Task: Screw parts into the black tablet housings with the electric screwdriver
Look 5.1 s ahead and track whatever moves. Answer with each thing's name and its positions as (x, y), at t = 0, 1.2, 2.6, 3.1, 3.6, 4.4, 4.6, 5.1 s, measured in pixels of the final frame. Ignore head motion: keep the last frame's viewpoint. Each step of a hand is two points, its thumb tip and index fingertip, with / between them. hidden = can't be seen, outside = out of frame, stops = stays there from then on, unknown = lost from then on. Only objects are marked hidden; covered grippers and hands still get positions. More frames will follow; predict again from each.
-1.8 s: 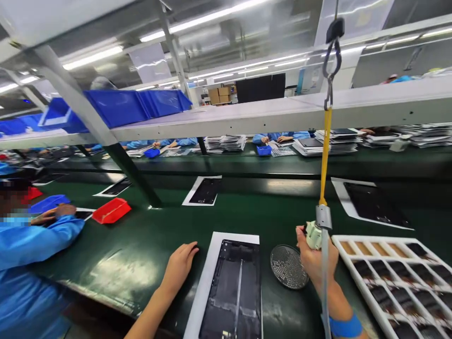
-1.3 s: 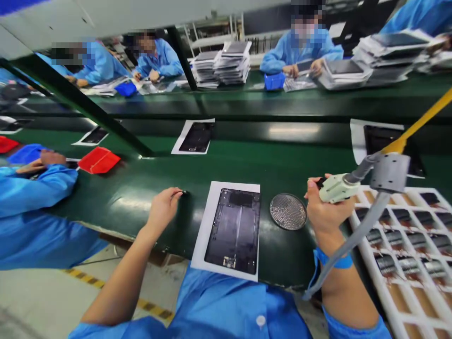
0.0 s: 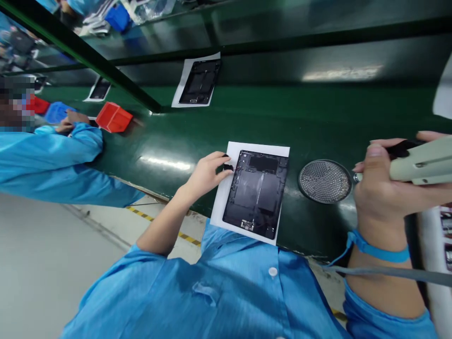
pale green electric screwdriver: (420, 163) (440, 161) (444, 147) (446, 146) (445, 144) (368, 127) (351, 127) (350, 127)
left hand: (227, 169)/(229, 163) (274, 142)/(272, 143) (288, 156)/(285, 159) (291, 155)/(290, 159) (293, 156)/(291, 160) stops
right hand: (369, 154)/(394, 144) (370, 146)/(395, 140) (356, 145)/(419, 120) (383, 132)/(432, 121) (378, 137)/(435, 116) (333, 123)/(364, 101) (314, 124)/(339, 108) (303, 129)/(343, 99)

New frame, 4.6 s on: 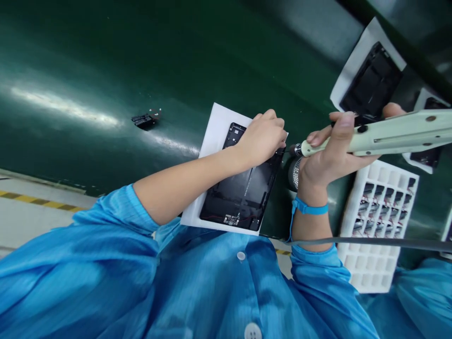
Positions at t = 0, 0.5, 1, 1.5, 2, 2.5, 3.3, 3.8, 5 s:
pale green electric screwdriver: (385, 136) (382, 135) (385, 134) (380, 135) (372, 137) (414, 177) (396, 171) (413, 139) (403, 136)
left hand: (282, 142)/(276, 148) (282, 141)/(277, 148) (282, 141)/(276, 148) (281, 140)/(277, 147) (281, 140)/(276, 147) (281, 140)/(273, 147) (281, 140)/(274, 146) (279, 138)/(275, 146) (283, 151)/(285, 151)
right hand: (345, 119)/(378, 107) (332, 121)/(381, 98) (337, 120)/(381, 102) (339, 116)/(371, 107) (331, 116)/(358, 110) (382, 152)/(407, 149) (368, 148)/(388, 147) (370, 118)/(402, 106) (365, 113)/(411, 100)

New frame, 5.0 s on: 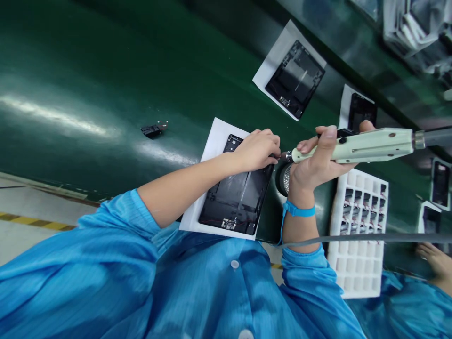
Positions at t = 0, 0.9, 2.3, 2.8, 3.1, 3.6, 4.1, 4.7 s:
pale green electric screwdriver: (364, 147) (360, 146) (365, 150) (362, 149) (360, 148) (360, 148) (356, 148) (338, 145)
left hand: (274, 161)/(276, 161) (274, 160)/(274, 162) (273, 160)/(272, 162) (271, 160)/(272, 161) (272, 160)/(272, 162) (271, 157)/(272, 161) (265, 150)/(279, 150) (260, 148)/(276, 151)
right hand: (335, 129)/(365, 121) (336, 128)/(354, 125) (340, 130)/(372, 120) (335, 130)/(355, 123) (334, 129)/(351, 122) (334, 129)/(355, 120) (328, 129)/(347, 122) (310, 130)/(329, 124)

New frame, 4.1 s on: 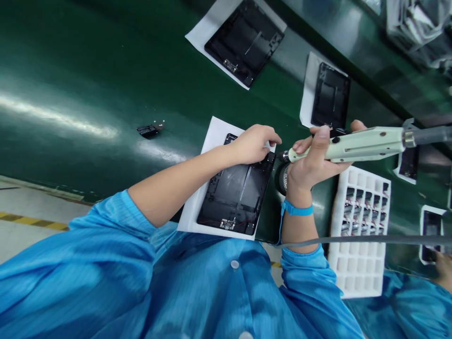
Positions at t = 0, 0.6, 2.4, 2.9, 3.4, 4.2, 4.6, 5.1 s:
pale green electric screwdriver: (357, 146) (338, 143) hidden (354, 173) (340, 160) (378, 172) (364, 168) (386, 177)
black tablet housing: (235, 186) (235, 186) outside outside stops
white paper sheet: (227, 183) (227, 183) outside outside stops
black tablet housing: (244, 42) (244, 42) (244, 42) hidden hidden (238, 182) stops
white paper sheet: (237, 38) (237, 38) (237, 38) hidden hidden (230, 176) (227, 178) (227, 178)
small black wired part: (146, 131) (146, 131) (146, 131) (146, 131) (146, 131) (146, 131) (157, 133) (134, 128)
left hand: (263, 149)/(278, 149) (259, 147)/(275, 150) outside unknown
right hand: (327, 127)/(347, 120) (309, 128)/(329, 122) unknown

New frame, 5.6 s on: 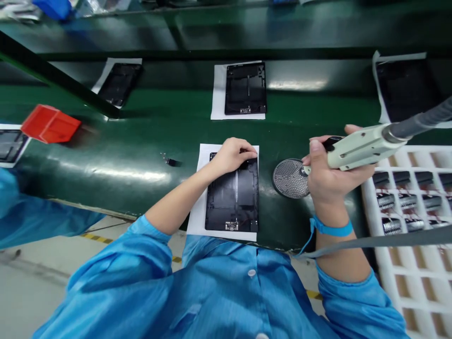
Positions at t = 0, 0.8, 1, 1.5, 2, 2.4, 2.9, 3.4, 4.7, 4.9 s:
pale green electric screwdriver: (357, 149) (354, 149) (353, 149) (354, 132) (296, 112) (296, 112) (300, 114) (301, 114) stops
left hand: (254, 155)/(254, 159) (254, 154)/(257, 158) (252, 152)/(256, 155) (256, 150)/(258, 155) (258, 149)/(260, 154) (259, 149)/(261, 153) (258, 149)/(260, 154) (260, 157)/(264, 158) stops
right hand: (314, 143)/(340, 130) (313, 141)/(333, 131) (312, 141)/(333, 131) (306, 126)/(339, 111) (261, 120)/(291, 94) (262, 117)/(290, 96) (270, 114)/(293, 99) stops

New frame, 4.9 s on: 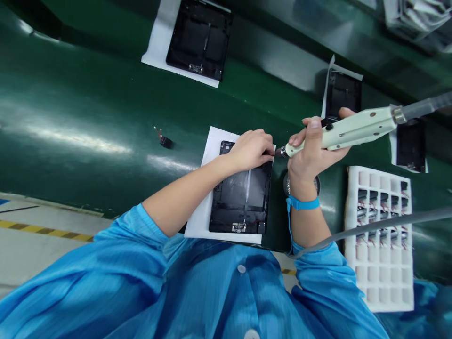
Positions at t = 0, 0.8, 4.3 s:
pale green electric screwdriver: (351, 130) (352, 132) (372, 174)
left hand: (270, 157)/(270, 159) (268, 156)/(269, 159) (193, 164)/(192, 140)
right hand: (319, 118)/(340, 108) (321, 119)/(341, 113) (341, 162)/(359, 154)

